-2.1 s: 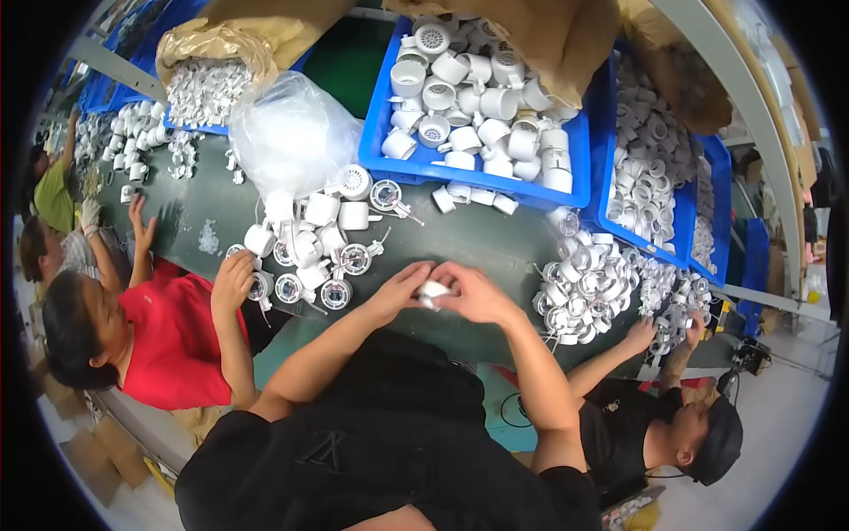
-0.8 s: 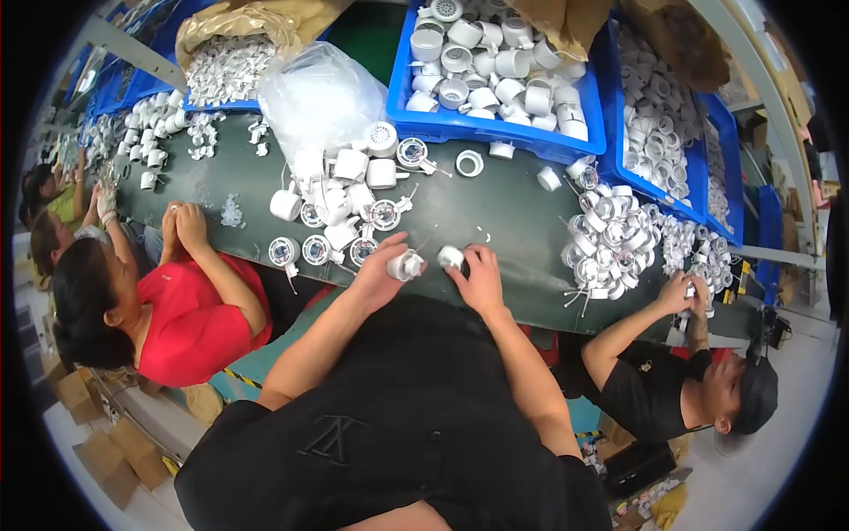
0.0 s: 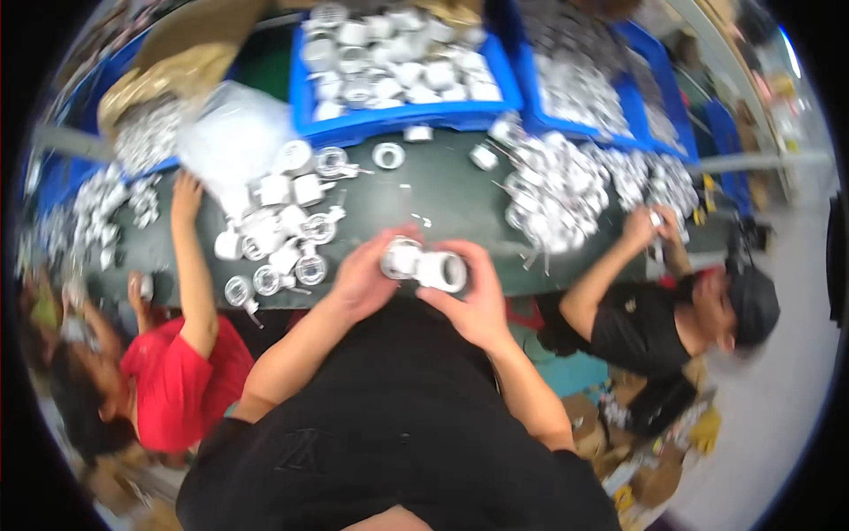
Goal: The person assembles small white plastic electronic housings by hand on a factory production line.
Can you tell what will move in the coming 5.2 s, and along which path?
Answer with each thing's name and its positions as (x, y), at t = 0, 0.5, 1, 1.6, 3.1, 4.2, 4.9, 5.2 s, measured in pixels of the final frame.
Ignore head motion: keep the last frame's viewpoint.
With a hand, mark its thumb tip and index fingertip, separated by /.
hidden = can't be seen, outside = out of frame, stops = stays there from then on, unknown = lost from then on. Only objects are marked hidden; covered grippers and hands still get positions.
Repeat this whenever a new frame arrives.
white wired motor module: (402, 259) (416, 252) (411, 255) (420, 255) (484, 176) (422, 305) (264, 214) hidden
white plastic ring sleeve: (442, 271) (437, 265) (433, 269) (436, 268) (465, 185) (410, 305) hidden hidden
white cylindrical grille housing: hidden hidden hidden hidden (343, 134) (399, 305) (263, 219) hidden
white plastic ring sleeve: (483, 157) (483, 157) (483, 157) (483, 157) (483, 157) (483, 157) (473, 153) (493, 202)
left hand: (386, 236)/(410, 231) (399, 226)/(426, 237) (381, 244)/(426, 240) (416, 246)/(435, 245) (351, 158)/(343, 144) (411, 332)/(407, 255) (277, 224)/(259, 193) (367, 244)/(362, 214)
right hand: (424, 292)/(444, 248) (418, 287)/(456, 248) (411, 292)/(452, 252) (416, 282)/(452, 244) (487, 182)/(465, 159) (404, 343)/(412, 269) (470, 162)/(486, 142) (500, 210)/(501, 191)

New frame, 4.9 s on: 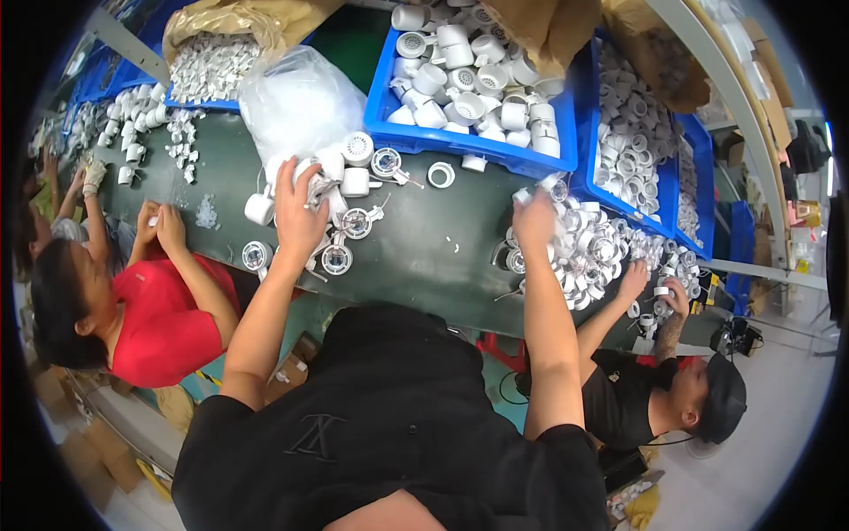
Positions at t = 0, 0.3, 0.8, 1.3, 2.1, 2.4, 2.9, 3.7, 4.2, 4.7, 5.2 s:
white plastic ring sleeve: (523, 198) (527, 249) (520, 330) (472, 297) (455, 312) (455, 311) (473, 338) (491, 222) (506, 160) (446, 246) hidden
white wired motor module: hidden hidden (506, 266) (451, 276) (446, 283) (448, 283) (470, 314) (496, 218) (520, 169) (473, 251) (439, 291)
white cylindrical grille housing: hidden hidden hidden hidden hidden hidden hidden (428, 117) (436, 129) (423, 240) (417, 292)
left hand: (324, 203)/(318, 168) (408, 252)/(415, 224) (496, 275)/(511, 257) (449, 249)/(469, 261) (462, 268)/(467, 282) (465, 271)/(469, 282) (479, 299)/(480, 301) (439, 127)/(432, 108) (438, 158)/(460, 112) (447, 281)/(452, 185) (440, 321)/(443, 222)
right hand: (516, 204)/(536, 191) (530, 258)/(536, 240) (520, 333)/(526, 320) (459, 309)/(485, 280) (439, 320)/(469, 299) (437, 319)/(468, 298) (503, 308)/(491, 274) (517, 217)/(492, 202) (499, 179)/(529, 149) (428, 278)/(472, 222) (401, 314)/(436, 228)

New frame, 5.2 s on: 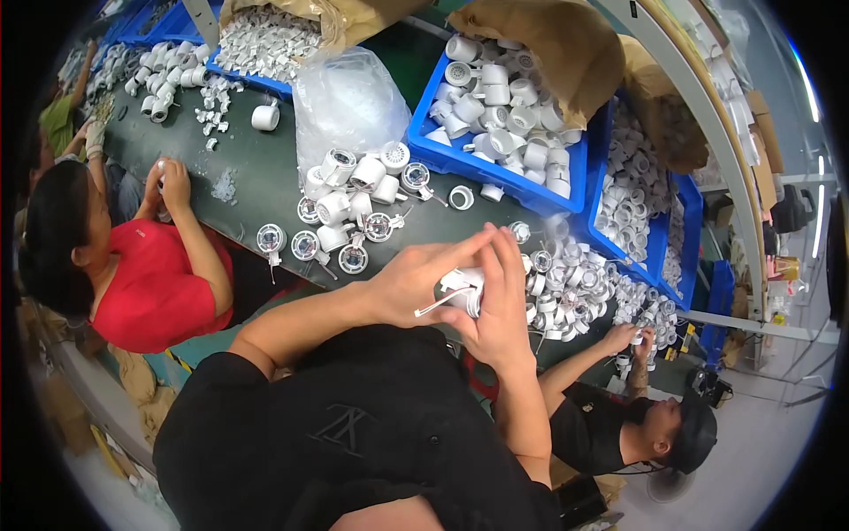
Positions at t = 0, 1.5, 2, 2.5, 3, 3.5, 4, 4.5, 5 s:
white cylindrical grille housing: (459, 289) (315, 162) stops
white plastic ring sleeve: (460, 198) (456, 237) (474, 338) (474, 303) (464, 292) (460, 296) (463, 300) (474, 264) (546, 208)
white wired motor module: hidden (405, 265) (441, 294) (451, 284) (454, 277) (453, 281) (447, 283) (477, 255) (551, 217)
left hand: (470, 320)/(488, 234) (417, 294)/(423, 245) (445, 267)/(457, 284) (453, 245)/(467, 271) (452, 246)/(469, 270) (453, 251)/(470, 272) (472, 292)/(469, 285) (493, 202)/(501, 183) (500, 163)/(501, 131)
right hand: (432, 311)/(478, 238) (447, 251)/(466, 229) (455, 367)/(466, 305) (445, 317)/(483, 287) (453, 312)/(481, 281) (451, 316)/(476, 284) (462, 315)/(487, 283) (512, 260)/(489, 233) (546, 217)/(554, 206)

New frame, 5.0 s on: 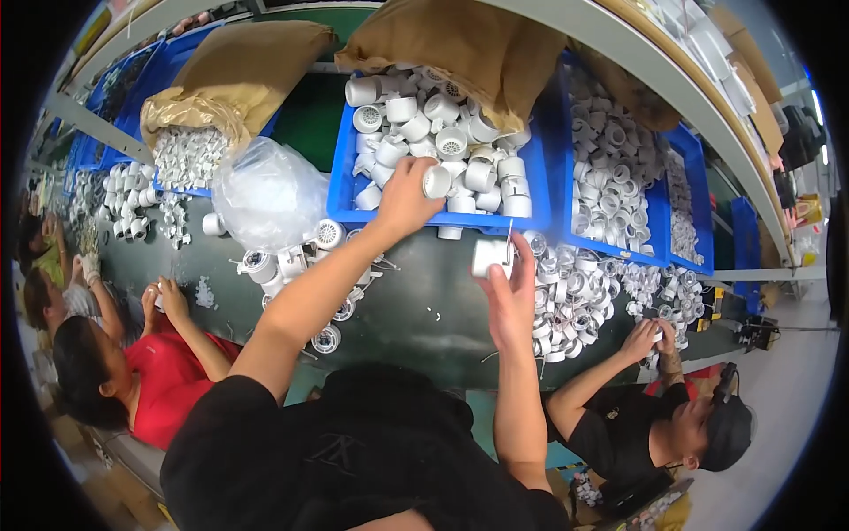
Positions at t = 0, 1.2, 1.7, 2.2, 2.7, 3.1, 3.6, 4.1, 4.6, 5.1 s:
white plastic ring sleeve: (484, 259) (385, 358) hidden hidden hidden hidden hidden hidden hidden hidden
white wired motor module: (501, 259) (390, 360) (377, 399) hidden hidden hidden hidden hidden hidden hidden
white cylindrical grille housing: (435, 182) (372, 346) (361, 385) (356, 400) (354, 402) (352, 352) (285, 268) hidden hidden hidden
white wired motor module: (487, 265) (487, 265) (487, 265) (487, 265) (487, 265) (487, 265) (492, 261) (378, 314) (372, 314) (382, 341)
white plastic ring sleeve: (450, 232) (450, 232) (450, 232) (450, 232) (450, 232) (450, 232) (450, 232) (450, 232) (403, 323) (385, 356)
left hand: (442, 202)/(432, 166) (394, 358)/(379, 338) (328, 397)/(372, 327) (349, 422)/(370, 365) (340, 422)/(372, 375) (352, 357)/(357, 325) (304, 282)/(287, 247) (368, 303)/(388, 300) (355, 289)/(377, 291) (368, 311)/(391, 324)
right hand: (492, 265)/(506, 240) (341, 361)/(398, 300) (340, 413)/(363, 355) (360, 422)/(369, 336) (348, 419)/(363, 347) (347, 390)/(369, 317) (485, 273)/(502, 244) (432, 264)/(456, 244) (400, 333)/(416, 295) (380, 367)/(402, 336)

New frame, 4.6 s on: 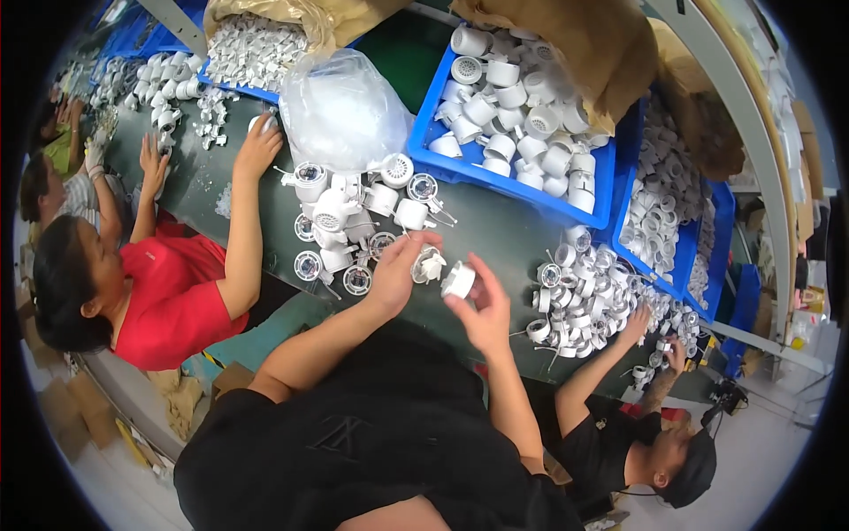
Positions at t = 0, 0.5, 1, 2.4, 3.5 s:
white wired motor module: (427, 264) (440, 297) (438, 306) (518, 266) (491, 327)
white plastic ring sleeve: (458, 281) (450, 308) (445, 315) (497, 272) (482, 315)
white cylindrical grille housing: hidden hidden hidden (456, 139) (467, 297)
left hand: (415, 234)/(436, 242) (434, 261)/(451, 280) (435, 271)/(447, 288) (471, 151)/(456, 135) (461, 262)/(488, 260)
right hand: (448, 290)/(473, 256) (431, 322)/(466, 294) (430, 326)/(466, 301) (525, 263)/(512, 245) (458, 324)/(501, 301)

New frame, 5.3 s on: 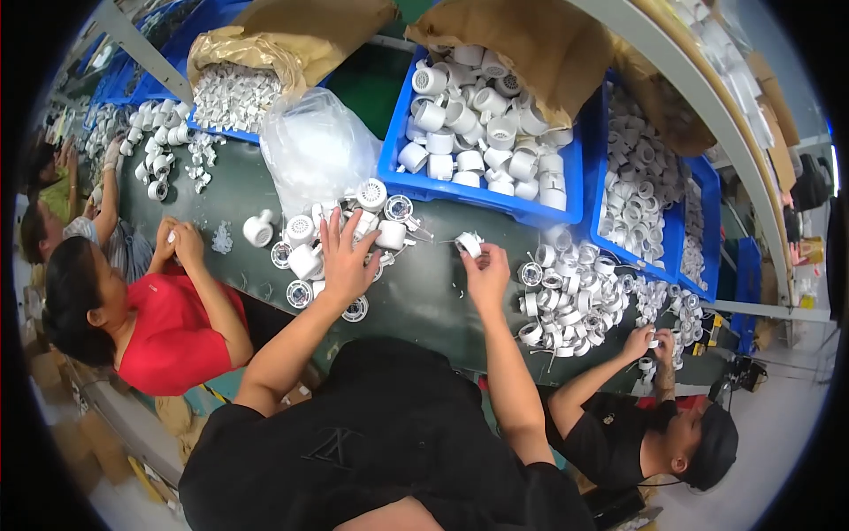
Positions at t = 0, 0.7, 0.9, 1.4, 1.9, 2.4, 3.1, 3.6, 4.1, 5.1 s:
white wired motor module: (468, 246) (407, 305) (408, 315) (387, 320) (412, 286) (412, 286) (412, 286) (412, 286) hidden hidden
bunch of white ring sleeves: hidden hidden hidden hidden hidden hidden (685, 189) (507, 246) (514, 256) (514, 256)
left hand: (378, 256)/(378, 235) (422, 325)/(417, 300) (418, 325)/(416, 309) (384, 317)/(390, 306) (515, 255)/(509, 239) (633, 166)/(631, 151) (681, 187)/(678, 158) (514, 250)/(497, 216) (491, 230)/(507, 216) (637, 189)/(606, 176)
right hand: (464, 255)/(479, 249) (541, 277)/(555, 270) (581, 197)/(594, 194) (659, 196)/(674, 211) (674, 191)/(681, 191) (651, 193)/(654, 194) (692, 192)/(686, 181) (517, 245)/(537, 231) (653, 232)/(655, 234) (639, 195)/(631, 203)

